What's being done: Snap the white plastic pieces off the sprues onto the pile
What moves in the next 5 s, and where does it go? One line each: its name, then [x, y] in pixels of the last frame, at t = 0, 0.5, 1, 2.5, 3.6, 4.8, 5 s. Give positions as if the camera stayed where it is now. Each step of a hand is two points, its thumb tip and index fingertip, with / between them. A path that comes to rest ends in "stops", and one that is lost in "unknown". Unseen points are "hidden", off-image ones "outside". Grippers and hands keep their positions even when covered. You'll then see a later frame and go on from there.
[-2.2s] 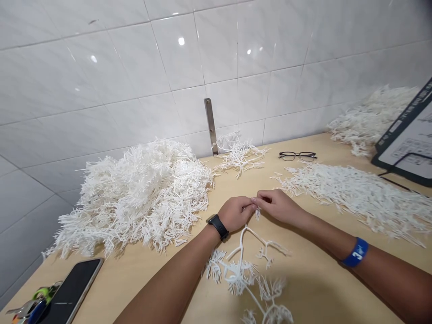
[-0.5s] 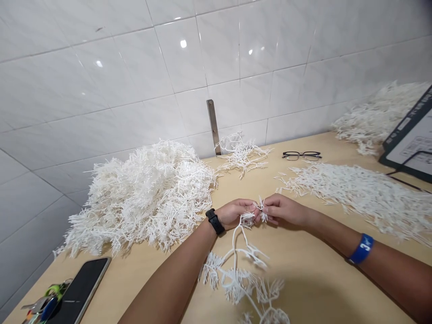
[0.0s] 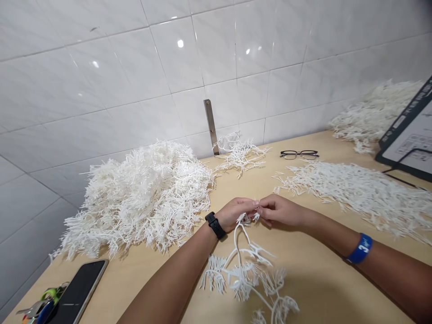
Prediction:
white plastic branching sprue: [243, 272] [245, 275] [242, 274] [240, 257] [238, 264] [235, 263] [234, 264]
left hand: [259, 201]/[250, 213] [261, 203]/[253, 212] [259, 206]/[243, 216] [237, 188]/[236, 197] [252, 200]/[251, 202] [253, 197]/[247, 199] [257, 201]/[251, 202]
right hand: [254, 210]/[263, 224] [252, 210]/[252, 218] unknown

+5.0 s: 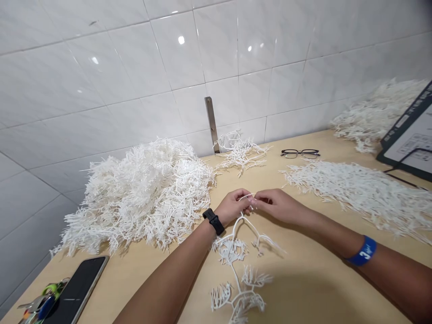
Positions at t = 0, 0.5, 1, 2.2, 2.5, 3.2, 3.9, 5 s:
left hand: [258, 199]/[251, 200] [256, 203]/[251, 205] [250, 197]/[246, 198] [250, 192]/[245, 193] [253, 195]/[249, 195] [257, 200]/[253, 205] [248, 193]/[242, 196] [246, 192]/[239, 195]
right hand: [253, 199]/[257, 210] [253, 205]/[250, 215] [263, 193]/[275, 203] [273, 186]/[280, 195] [261, 189]/[265, 197] [255, 202]/[264, 214] [267, 184]/[275, 197] [259, 193]/[270, 205]

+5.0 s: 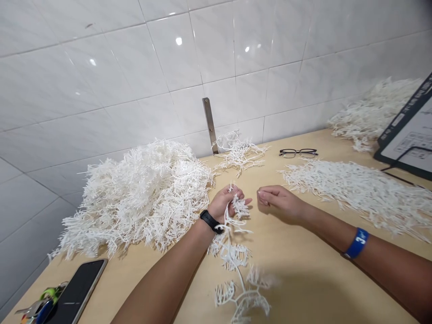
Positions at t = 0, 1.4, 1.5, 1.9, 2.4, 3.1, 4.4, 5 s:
left hand: [244, 192]/[237, 195] [255, 196]/[249, 199] [256, 197]/[250, 199] [255, 195]/[248, 203] [262, 202]/[254, 208] [247, 188]/[249, 188] [243, 189]/[245, 189] [253, 196]/[251, 194]
right hand: [256, 194]/[268, 205] [248, 204]/[251, 211] [249, 202]/[252, 210] [256, 191]/[265, 204] [284, 165]/[290, 179] [248, 198]/[262, 206] [251, 205]/[257, 211] [260, 196]/[266, 203]

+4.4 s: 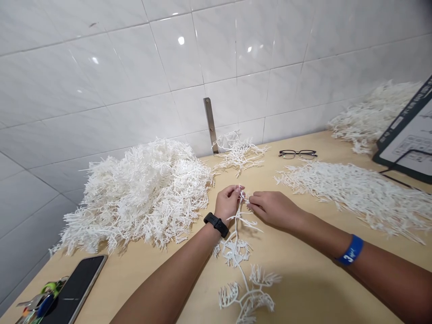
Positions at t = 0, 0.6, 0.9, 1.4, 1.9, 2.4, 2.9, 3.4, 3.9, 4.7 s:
white plastic branching sprue: [238, 260] [233, 259] [230, 260] [227, 259] [224, 259] [224, 261] [225, 261] [225, 262] [222, 261] [223, 256]
left hand: [243, 188]/[244, 188] [252, 195]/[250, 193] [254, 199]/[252, 202] [256, 202]/[254, 208] [257, 204]/[251, 211] [251, 195]/[247, 199] [254, 195]/[249, 205] [260, 202]/[250, 211] [256, 202]/[245, 213] [245, 191]/[241, 202]
right hand: [250, 204]/[255, 210] [259, 195]/[265, 203] [260, 198]/[266, 204] [254, 197]/[257, 202] [255, 198]/[265, 211] [270, 180]/[286, 188] [252, 205]/[260, 214] [254, 193]/[267, 203] [276, 175]/[288, 184] [261, 186]/[260, 188]

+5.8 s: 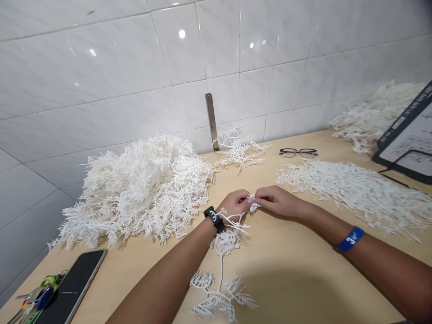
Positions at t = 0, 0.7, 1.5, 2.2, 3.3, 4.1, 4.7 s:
left hand: [255, 200]/[250, 207] [255, 206]/[249, 210] [249, 194]/[246, 198] [257, 201]/[252, 207] [246, 192]/[243, 198] [250, 202]/[245, 206] [246, 199]/[242, 203]
right hand: [254, 201]/[260, 208] [255, 205]/[262, 215] [274, 176]/[291, 184] [251, 207]/[252, 207] [273, 180]/[277, 185] [252, 202]/[267, 209] [276, 172]/[291, 181]

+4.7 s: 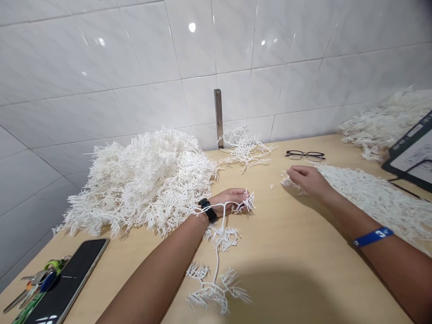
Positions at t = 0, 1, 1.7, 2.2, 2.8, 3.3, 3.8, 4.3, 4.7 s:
white plastic branching sprue: [218, 248] [219, 247] [219, 249] [220, 249] [225, 245] [224, 248] [228, 246] [225, 249] [222, 248]
left hand: [251, 198]/[246, 202] [251, 194]/[246, 198] [255, 198]/[250, 202] [253, 195]/[248, 202] [248, 187]/[243, 192] [256, 191]/[249, 200] [247, 184]/[242, 190] [256, 195]/[251, 202] [257, 198]/[252, 204]
right hand: [282, 173]/[298, 184] [266, 195]/[280, 200] [256, 201]/[264, 210] [254, 208]/[267, 221] [267, 185]/[285, 193] [251, 205]/[258, 210] [253, 204]/[272, 210] [254, 202]/[259, 213] [254, 204]/[261, 212]

